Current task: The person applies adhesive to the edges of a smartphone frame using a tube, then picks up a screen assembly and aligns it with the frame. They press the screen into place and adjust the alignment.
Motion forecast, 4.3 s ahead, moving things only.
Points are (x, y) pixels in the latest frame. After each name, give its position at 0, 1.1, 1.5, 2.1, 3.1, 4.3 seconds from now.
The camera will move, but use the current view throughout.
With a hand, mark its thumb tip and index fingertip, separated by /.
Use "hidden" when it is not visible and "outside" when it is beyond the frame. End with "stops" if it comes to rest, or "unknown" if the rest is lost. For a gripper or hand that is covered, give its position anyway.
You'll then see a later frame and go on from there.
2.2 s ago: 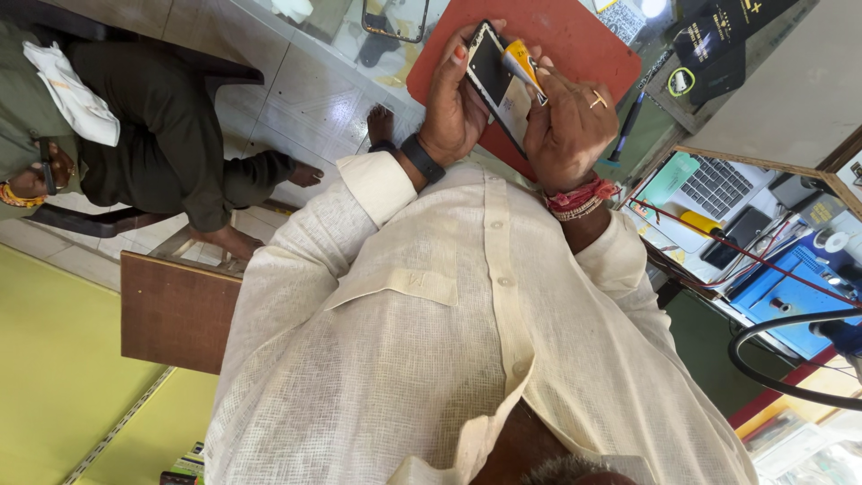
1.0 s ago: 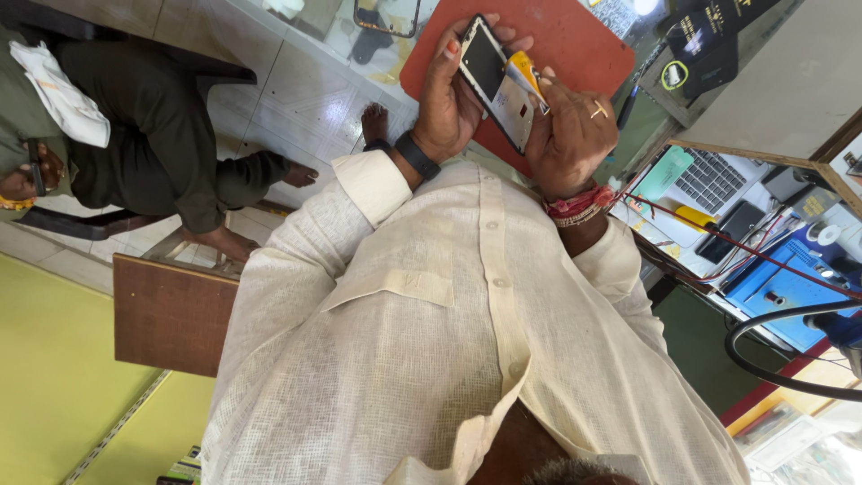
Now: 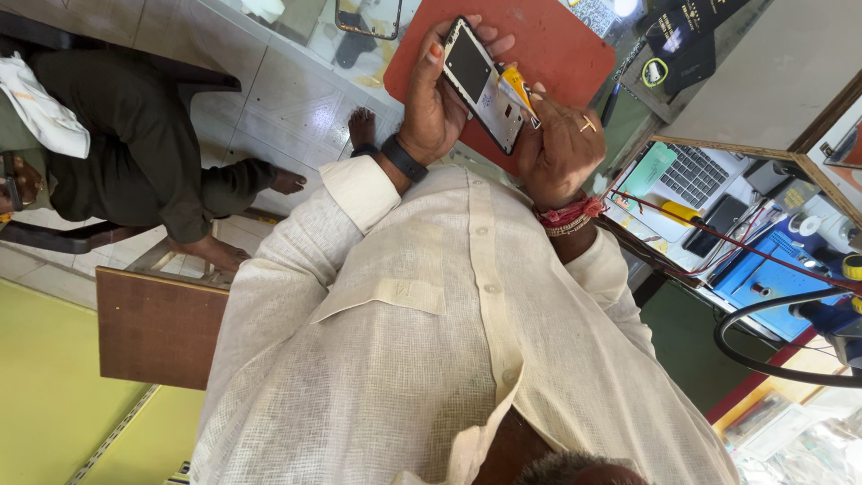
yellow and silver adhesive tube: (517, 90) (524, 98) (525, 99) (529, 105) (533, 110) (543, 119)
right hand: (535, 113)/(536, 95) (541, 116)/(542, 102) (535, 115)/(542, 105) (538, 119)/(546, 111) (546, 126)/(552, 119) (557, 135)/(561, 127)

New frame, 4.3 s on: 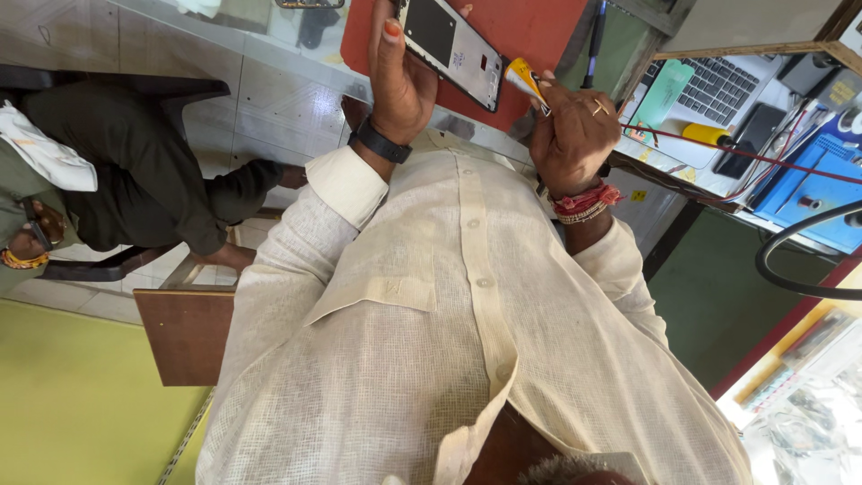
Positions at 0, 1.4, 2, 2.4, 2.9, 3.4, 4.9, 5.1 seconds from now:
silver and black smartphone frame: (451, 48) (508, 94) (511, 95) (513, 93) (513, 96) (518, 98) (498, 41) (474, 37)
yellow and silver adhesive tube: (524, 81) (550, 96) (551, 106) (552, 111) (549, 119) (551, 127) (538, 112) (527, 106)
left hand: (388, 37)/outside (503, 154)/(492, 56) (504, 161)/(499, 59) (505, 161)/(501, 61) (508, 164)/(504, 66) (510, 169)/(511, 77) (427, 58)/outside outside
right hand: (543, 96)/(545, 87) (559, 114)/(568, 101) (561, 121)/(568, 111) (560, 128)/(568, 118) (559, 136)/(568, 129) (560, 140)/(568, 135) (551, 120)/(574, 111) (543, 109)/(565, 102)

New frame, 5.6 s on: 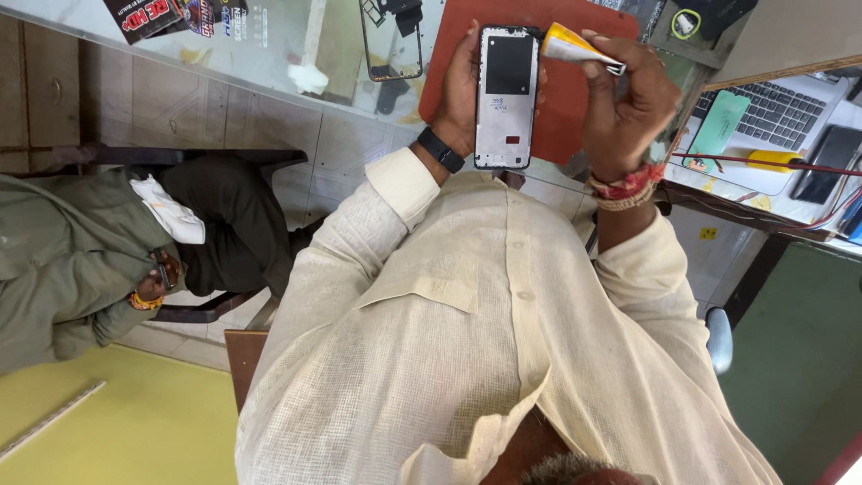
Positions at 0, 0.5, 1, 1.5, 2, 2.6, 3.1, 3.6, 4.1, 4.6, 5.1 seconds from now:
yellow and silver adhesive tube: (574, 48) (533, 44) (531, 44) (531, 44) (526, 44) (532, 44) (537, 45) (536, 50) (521, 50) stops
left hand: (468, 23)/(537, 48) (480, 28)/(531, 40) (481, 30)/(518, 36) (482, 31)/(521, 37) (482, 31)/(523, 35) (480, 30)/(524, 38) (479, 31)/(528, 39) (476, 30)/(532, 37) (477, 33)/(528, 31) stops
right hand: (586, 54)/(597, 41) (548, 52)/(559, 41) (545, 54)/(556, 43) (544, 51)/(555, 43) (556, 58)/(548, 43) (562, 58)/(554, 45) (570, 60)/(559, 45) (550, 60)/(559, 46) (537, 62)/(544, 47) (537, 61)/(545, 48) (530, 63)/(540, 50)

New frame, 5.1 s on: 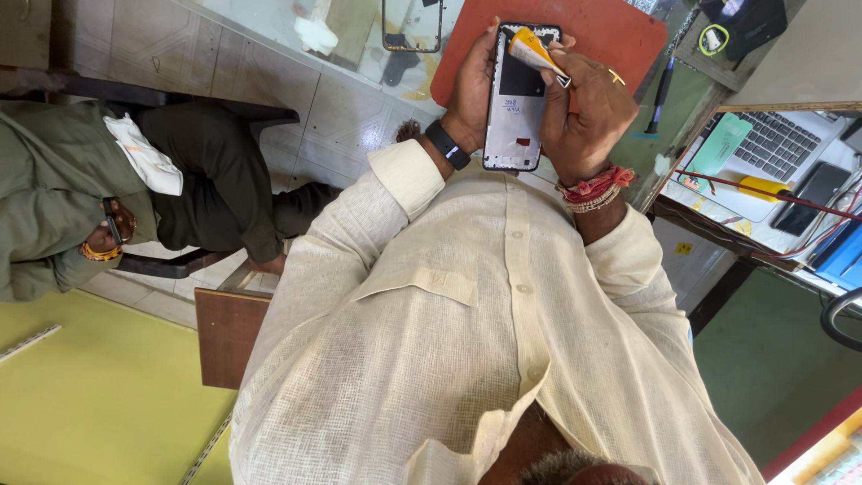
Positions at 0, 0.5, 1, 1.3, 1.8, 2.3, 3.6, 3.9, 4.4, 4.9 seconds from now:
silver and black smartphone frame: (520, 97) (520, 95) (519, 94) (518, 91) (516, 90) (517, 81) stops
yellow and silver adhesive tube: (533, 53) (524, 60) (518, 66) (515, 68) (512, 75) (508, 84) stops
left hand: (491, 27)/(542, 31) (489, 25)/(546, 30) (488, 24)/(544, 31) (486, 19)/(553, 30) (485, 17)/(555, 28) (482, 12)/(556, 18) (473, 11)/(550, 11) stops
right hand: (546, 67)/(558, 56) (539, 74)/(544, 64) (532, 79)/(539, 69) (531, 83)/(536, 72) (531, 91)/(531, 78) (531, 101)/(527, 88) (530, 99)/(538, 86) stops

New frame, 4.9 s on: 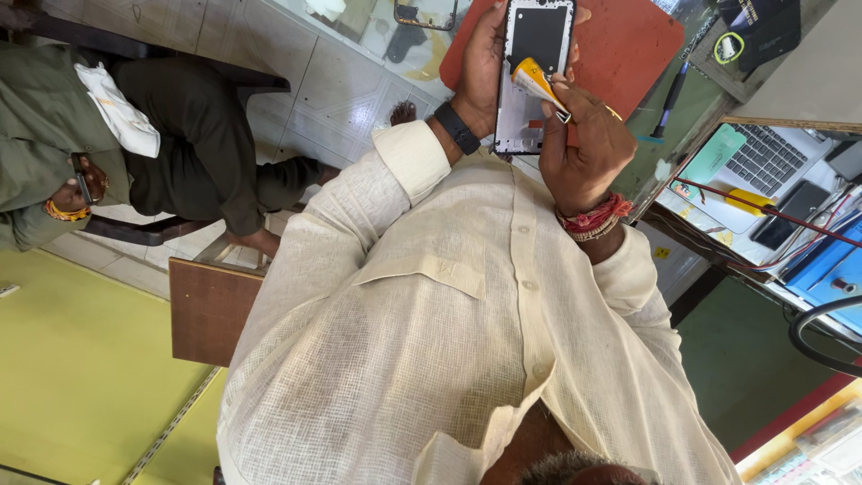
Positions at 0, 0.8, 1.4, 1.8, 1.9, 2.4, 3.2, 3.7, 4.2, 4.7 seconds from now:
silver and black smartphone frame: (532, 77) (533, 76) (533, 74) (533, 75) (533, 74) (533, 71) (536, 66) (536, 59) (541, 46) (542, 37)
yellow and silver adhesive tube: (535, 84) (534, 86) (532, 88) (531, 89) (531, 89) (528, 93) (525, 100) (524, 104) (525, 108) (525, 114)
left hand: outside/(582, 12) (501, 0)/(579, 11) (501, 0)/(580, 10) (502, 1)/(579, 9) (501, 1)/(578, 9) (503, 1)/(578, 11) outside/(561, 18) outside/(564, 4) outside outside
right hand: (550, 100)/(560, 87) (548, 101)/(558, 89) (546, 103)/(557, 90) (544, 103)/(555, 93) (544, 103)/(555, 93) (540, 107)/(549, 97) (537, 114)/(545, 107) (545, 119)/(544, 110) (545, 118)/(545, 114) (540, 122)/(545, 120)

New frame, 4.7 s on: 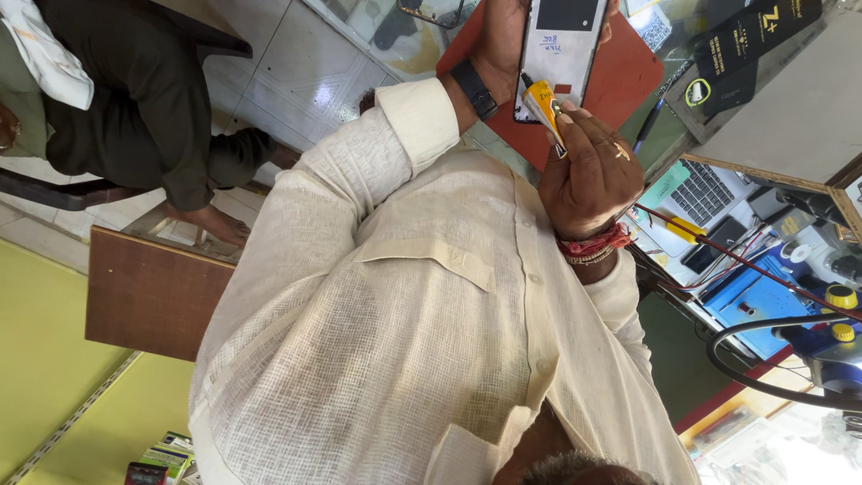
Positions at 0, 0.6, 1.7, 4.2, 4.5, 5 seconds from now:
silver and black smartphone frame: (560, 42) (565, 36) (581, 30) hidden (538, 60) (528, 55)
yellow and silver adhesive tube: (544, 109) (544, 114) (547, 121) (664, 163) (649, 163) (644, 163)
right hand: (557, 120)/(564, 118) (561, 125)/(564, 123) (564, 135)/(566, 131) (676, 183)/(675, 168) (664, 178)/(661, 167) (657, 175)/(664, 157)

